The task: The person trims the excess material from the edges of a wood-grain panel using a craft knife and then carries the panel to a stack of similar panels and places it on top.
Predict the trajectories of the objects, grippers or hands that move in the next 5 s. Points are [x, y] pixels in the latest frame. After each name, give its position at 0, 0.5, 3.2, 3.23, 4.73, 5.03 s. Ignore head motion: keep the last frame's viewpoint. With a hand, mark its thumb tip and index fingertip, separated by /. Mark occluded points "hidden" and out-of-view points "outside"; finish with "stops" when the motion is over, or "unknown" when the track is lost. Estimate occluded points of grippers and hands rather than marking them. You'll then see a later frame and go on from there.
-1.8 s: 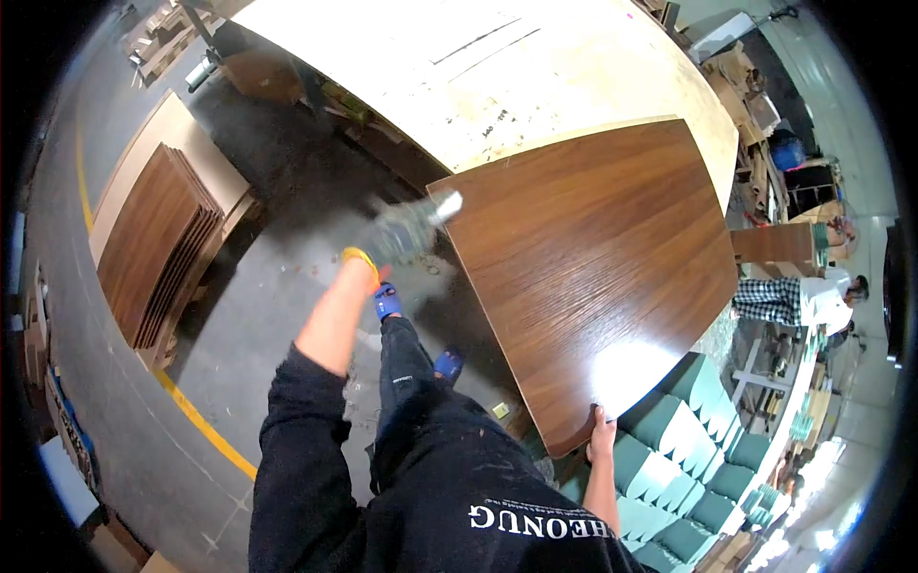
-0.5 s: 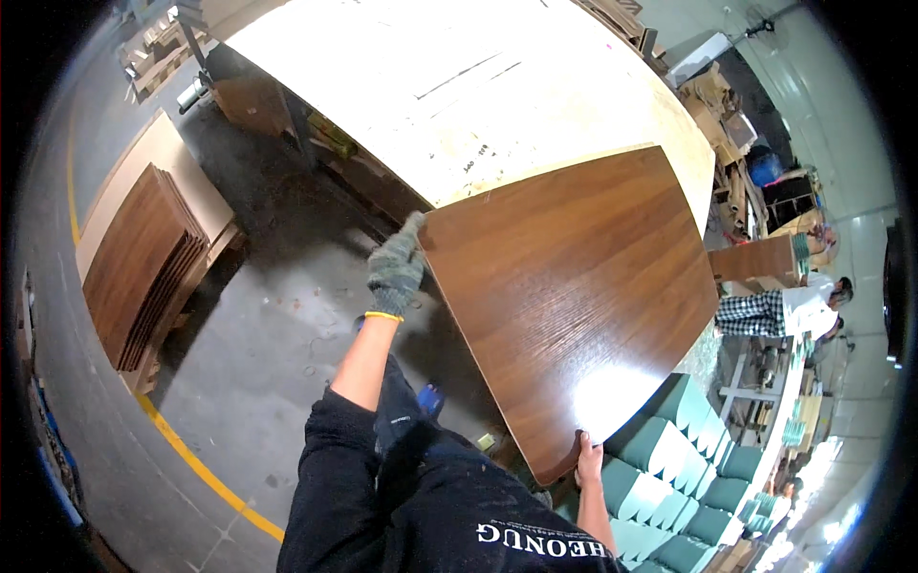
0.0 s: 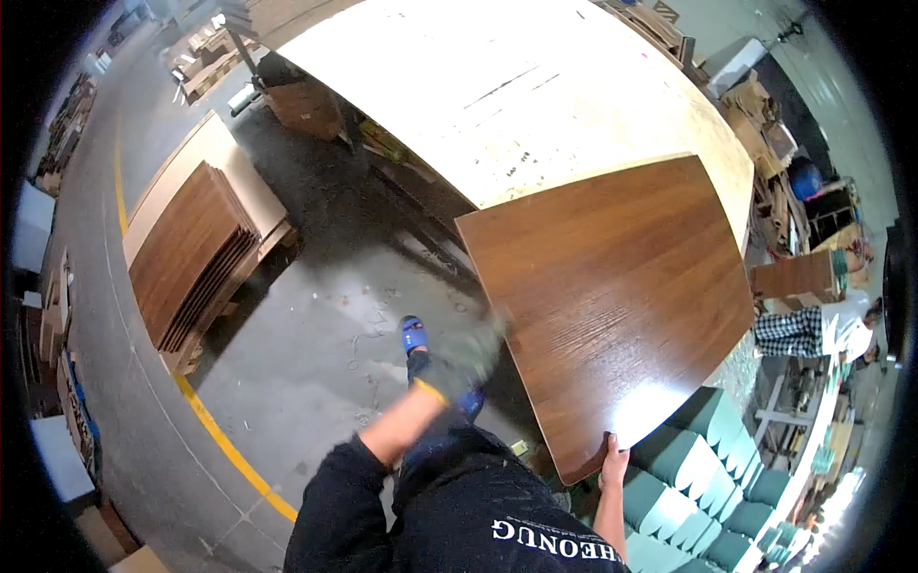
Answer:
brown wood-grain panel: [614, 294] [607, 286] [593, 264] [591, 265] [576, 262] [573, 251]
orange craft knife: hidden [431, 383] [345, 331] [348, 337] [387, 295] [366, 270]
left hand: [491, 353]/[501, 330] [502, 362]/[517, 341] [408, 322]/[434, 295] [411, 316]/[436, 289] [379, 230]/[371, 214] [389, 209]/[394, 193]
right hand: [610, 435]/[615, 428] [606, 429]/[612, 422] [608, 368]/[595, 368] [605, 368]/[591, 371] [607, 399]/[598, 404] [618, 425]/[620, 432]

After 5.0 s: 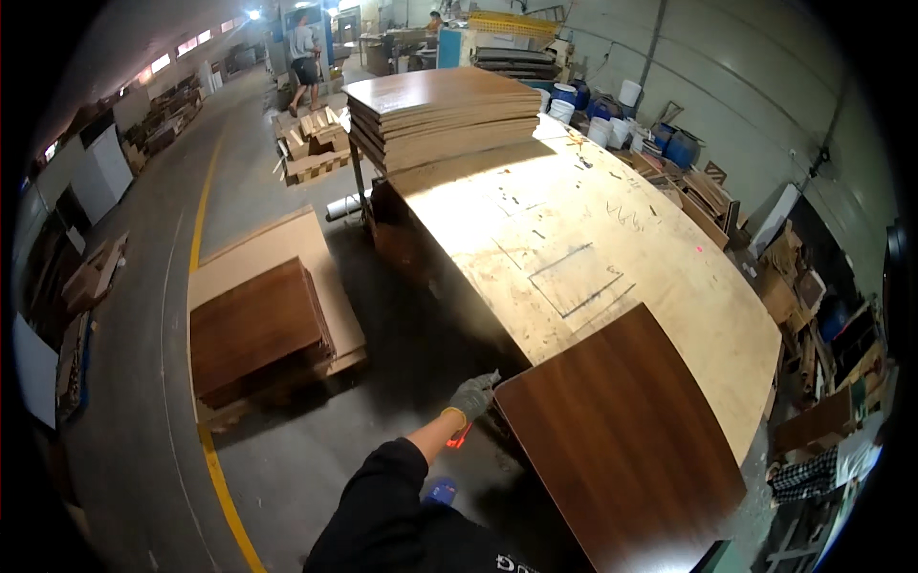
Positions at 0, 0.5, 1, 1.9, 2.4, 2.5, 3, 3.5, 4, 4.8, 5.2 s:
brown wood-grain panel: [624, 437] [634, 465] [617, 456] [620, 449] [626, 465] [630, 467] [639, 477] [631, 464] [637, 471] [632, 464] [610, 470]
orange craft knife: [460, 433] [470, 344] [430, 372] [463, 480] [478, 515] [481, 521] [494, 553] hidden hidden hidden outside
left hand: [492, 390]/[497, 376] [518, 363]/[543, 358] [471, 390]/[499, 384] [521, 458]/[522, 438] [501, 428]/[502, 415] [512, 431]/[515, 417] [549, 545]/[561, 525] [549, 486]/[570, 470] [522, 510]/[533, 494] [484, 565]/[490, 548] [456, 545]/[452, 530]
right hand: outside outside outside outside outside outside outside [628, 564]/[618, 557] [625, 559]/[632, 555] [641, 553]/[638, 548] outside

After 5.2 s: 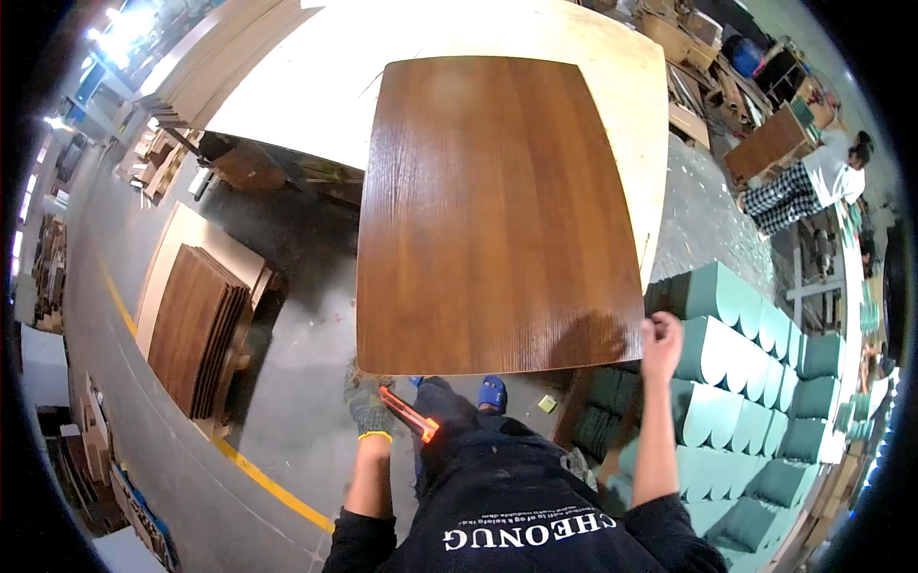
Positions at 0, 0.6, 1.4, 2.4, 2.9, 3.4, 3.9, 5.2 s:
brown wood-grain panel: [491, 215] [486, 202] [506, 204] [487, 196] [481, 176] [493, 181] [480, 187] [422, 200]
orange craft knife: [406, 411] [291, 282] hidden hidden [428, 427] [373, 349] hidden hidden
left hand: [371, 370]/[362, 357] [342, 269]/[359, 245] [364, 335]/[358, 304] [357, 241]/[360, 223] [482, 407]/[495, 385] [413, 295]/[414, 269] [396, 290]/[394, 267] [279, 287]/[279, 278]
right hand: [646, 323]/[652, 322] [635, 304]/[635, 321] [637, 301]/[642, 329] [580, 273]/[566, 273] [546, 250]/[547, 253] [555, 249]/[557, 254] [546, 249]/[546, 254] [563, 298]/[547, 288]

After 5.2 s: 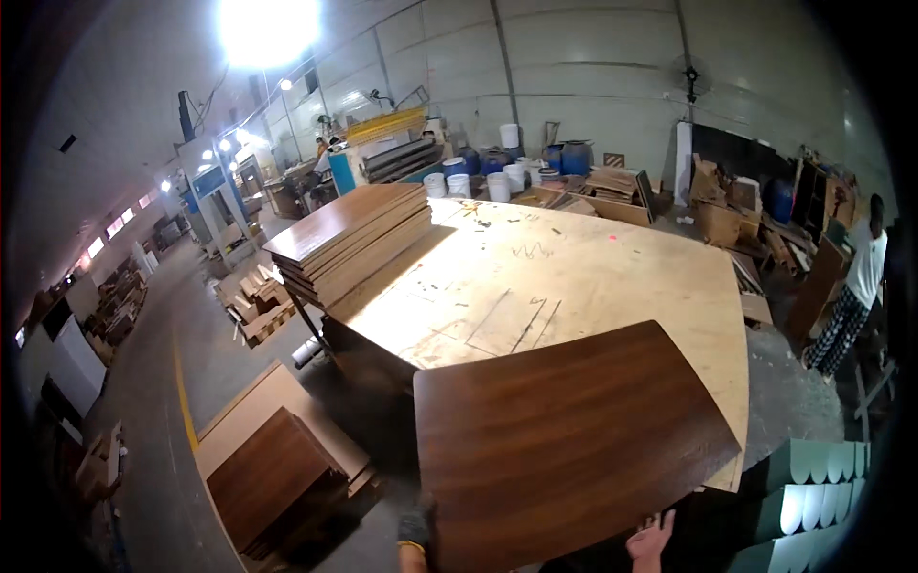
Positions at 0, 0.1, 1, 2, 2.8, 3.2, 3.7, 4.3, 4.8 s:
brown wood-grain panel: [567, 447] [560, 440] [412, 307] [332, 252] [337, 229] stops
orange craft knife: hidden hidden hidden hidden [309, 308] [308, 357] [313, 433] [334, 546] hidden
left hand: [425, 503]/[425, 495] [400, 484]/[407, 475] [289, 395]/[283, 393] [272, 311]/[270, 302] [295, 259]/[295, 268] [301, 251]/[293, 262] [343, 411]/[341, 413] [352, 484]/[348, 491] outside
right hand: [672, 512]/[657, 506] [673, 515]/[672, 506] [529, 362]/[530, 349] [352, 267]/[368, 263] [360, 238]/[379, 233] [365, 235]/[384, 231] [466, 355]/[475, 346] [422, 373]/[425, 381] [510, 498]/[516, 498]

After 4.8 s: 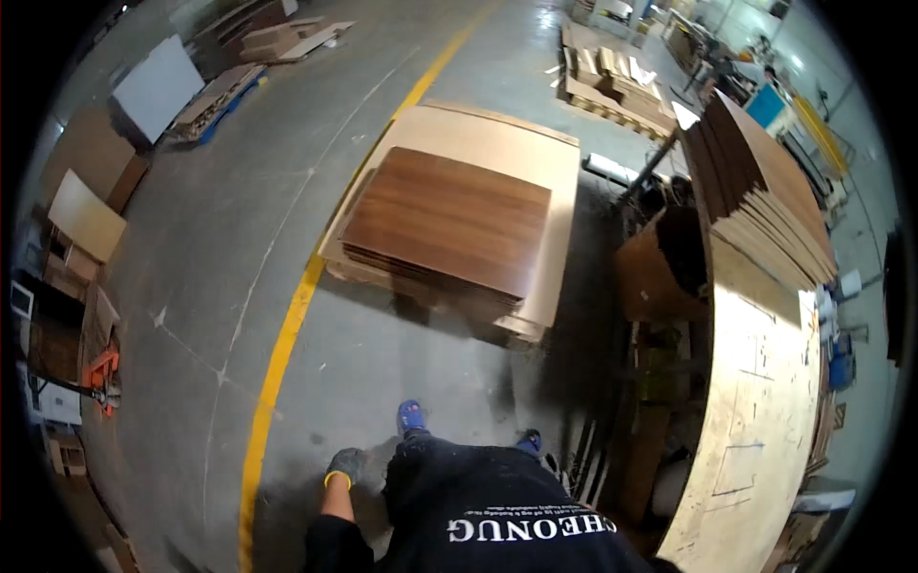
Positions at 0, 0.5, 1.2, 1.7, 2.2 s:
brown wood-grain panel: [450, 218] [450, 218] [450, 218] [453, 216] [459, 243]
left hand: [360, 457]/[356, 454] [320, 373]/[325, 375] [346, 242]/[347, 250] [360, 239]/[353, 240] [349, 254]/[347, 256]
right hand: [554, 501]/[553, 501] [487, 346]/[493, 340] [466, 289]/[474, 294] [427, 303]/[430, 312] [465, 295]/[456, 309]

